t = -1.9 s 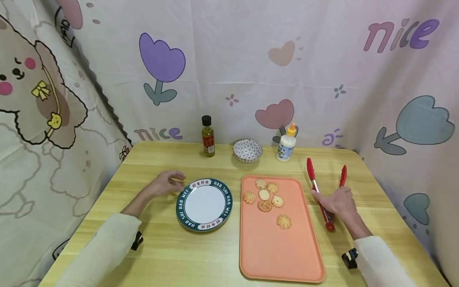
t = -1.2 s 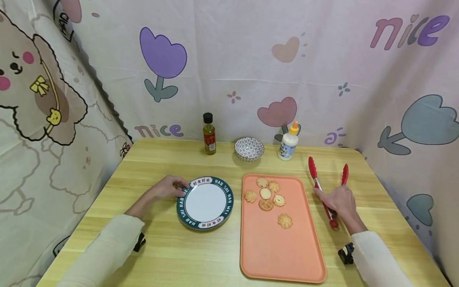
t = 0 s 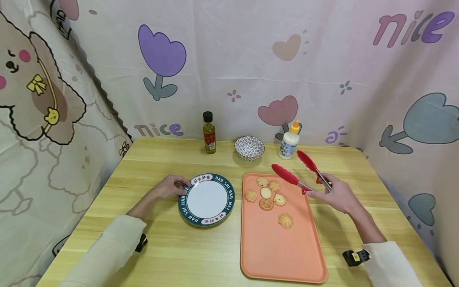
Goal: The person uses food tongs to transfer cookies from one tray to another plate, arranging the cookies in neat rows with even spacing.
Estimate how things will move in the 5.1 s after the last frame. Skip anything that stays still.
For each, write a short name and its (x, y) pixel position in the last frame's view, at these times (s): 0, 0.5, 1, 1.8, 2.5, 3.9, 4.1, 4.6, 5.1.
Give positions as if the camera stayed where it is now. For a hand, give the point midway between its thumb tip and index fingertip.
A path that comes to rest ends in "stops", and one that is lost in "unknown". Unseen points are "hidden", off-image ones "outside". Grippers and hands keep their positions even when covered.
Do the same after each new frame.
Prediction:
red food tongs: (310, 179) (292, 191) (280, 199) (278, 200) (260, 188) (224, 188) (228, 187) (252, 187) (276, 186)
flower-shaped swirl cookie: (250, 195) (250, 195) (250, 195) (250, 194) (236, 183) (204, 184) stops
right hand: (311, 186) (292, 196) (282, 204) (281, 204) (263, 192) (226, 190) (230, 189) (253, 191) (277, 189)

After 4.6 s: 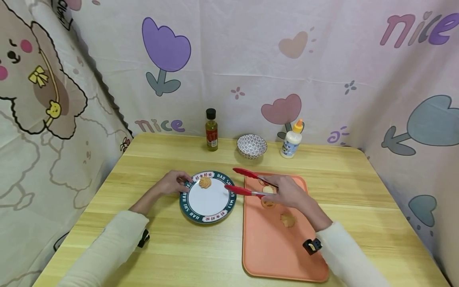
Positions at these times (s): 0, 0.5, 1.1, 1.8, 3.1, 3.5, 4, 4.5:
red food tongs: (256, 186) (280, 185) (288, 185) (284, 185) (244, 184) (240, 185) (248, 184) (269, 184)
round cookie with dark specks: (265, 180) (265, 180) (265, 180) (262, 179) (221, 179) (218, 182) stops
right hand: (256, 189) (280, 188) (289, 189) (285, 189) (245, 189) (241, 191) (247, 187) (270, 188)

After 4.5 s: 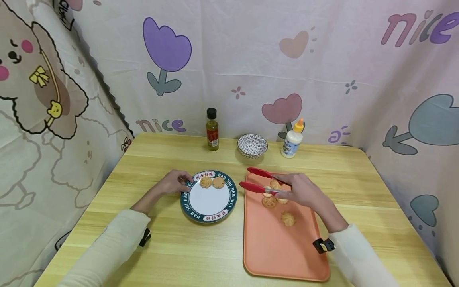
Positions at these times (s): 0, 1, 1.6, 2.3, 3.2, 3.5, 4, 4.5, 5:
red food tongs: (270, 183) (299, 190) (300, 191) (287, 185) (241, 185) (227, 190) (219, 194) (225, 193) (255, 188)
flower-shaped swirl cookie: (275, 183) (275, 183) (276, 182) (262, 177) (217, 179) (203, 185) (197, 191) stops
right hand: (271, 188) (304, 194) (304, 196) (289, 190) (242, 190) (228, 193) (218, 198) (227, 196) (255, 193)

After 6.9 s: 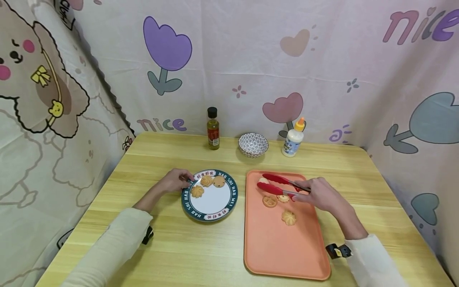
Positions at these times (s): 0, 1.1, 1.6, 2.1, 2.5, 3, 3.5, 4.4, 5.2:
red food tongs: (288, 187) (238, 190) (233, 194) (251, 187) (276, 185) (301, 195) (311, 204) (305, 198) (260, 191)
pale plain round cookie: (264, 181) (214, 187) (211, 192) stops
pale round patterned cookie: (283, 198) (283, 198) (283, 198) (283, 198) (283, 198) (283, 198) (283, 198) (277, 189) (233, 187)
right hand: (291, 192) (239, 195) (235, 198) (252, 192) (279, 190) (304, 199) (316, 209) (310, 205) (263, 196)

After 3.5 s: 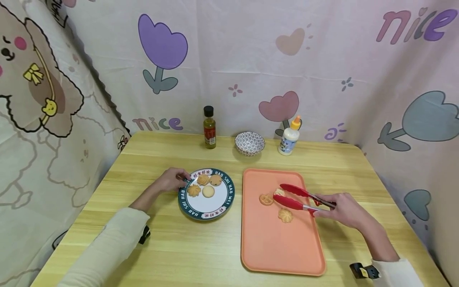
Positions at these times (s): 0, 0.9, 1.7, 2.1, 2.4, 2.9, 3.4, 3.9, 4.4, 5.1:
red food tongs: (307, 202) (301, 196) (256, 189) (248, 190) (245, 191) (258, 191) (279, 196) (293, 206) (293, 206) (267, 192)
pale round patterned cookie: (280, 194) (273, 187) (230, 186) (224, 187) (221, 190) stops
pretzel-shaped cookie: (266, 199) (266, 199) (266, 199) (266, 199) (266, 199) (266, 199) (266, 199) (266, 199) (265, 198) (241, 187)
right hand: (312, 207) (306, 202) (259, 194) (251, 195) (248, 196) (261, 196) (282, 201) (297, 209) (297, 212) (270, 198)

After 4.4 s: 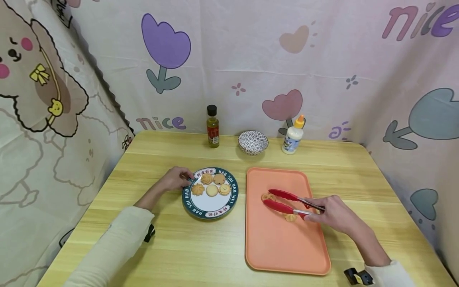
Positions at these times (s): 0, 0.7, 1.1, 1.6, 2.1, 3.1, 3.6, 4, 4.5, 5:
red food tongs: (297, 206) (271, 191) (245, 191) (230, 199) (232, 199) (293, 206) (317, 219) (321, 223) (315, 215) (292, 203)
pretzel-shaped cookie: (268, 197) (244, 186) (219, 188) (204, 197) stops
flower-shaped swirl cookie: (289, 216) (289, 216) (289, 216) (289, 216) (289, 216) (289, 216) (289, 216) (289, 213) (282, 206) (263, 195)
right hand: (301, 211) (274, 197) (247, 196) (231, 203) (235, 203) (297, 212) (323, 226) (327, 230) (320, 222) (297, 210)

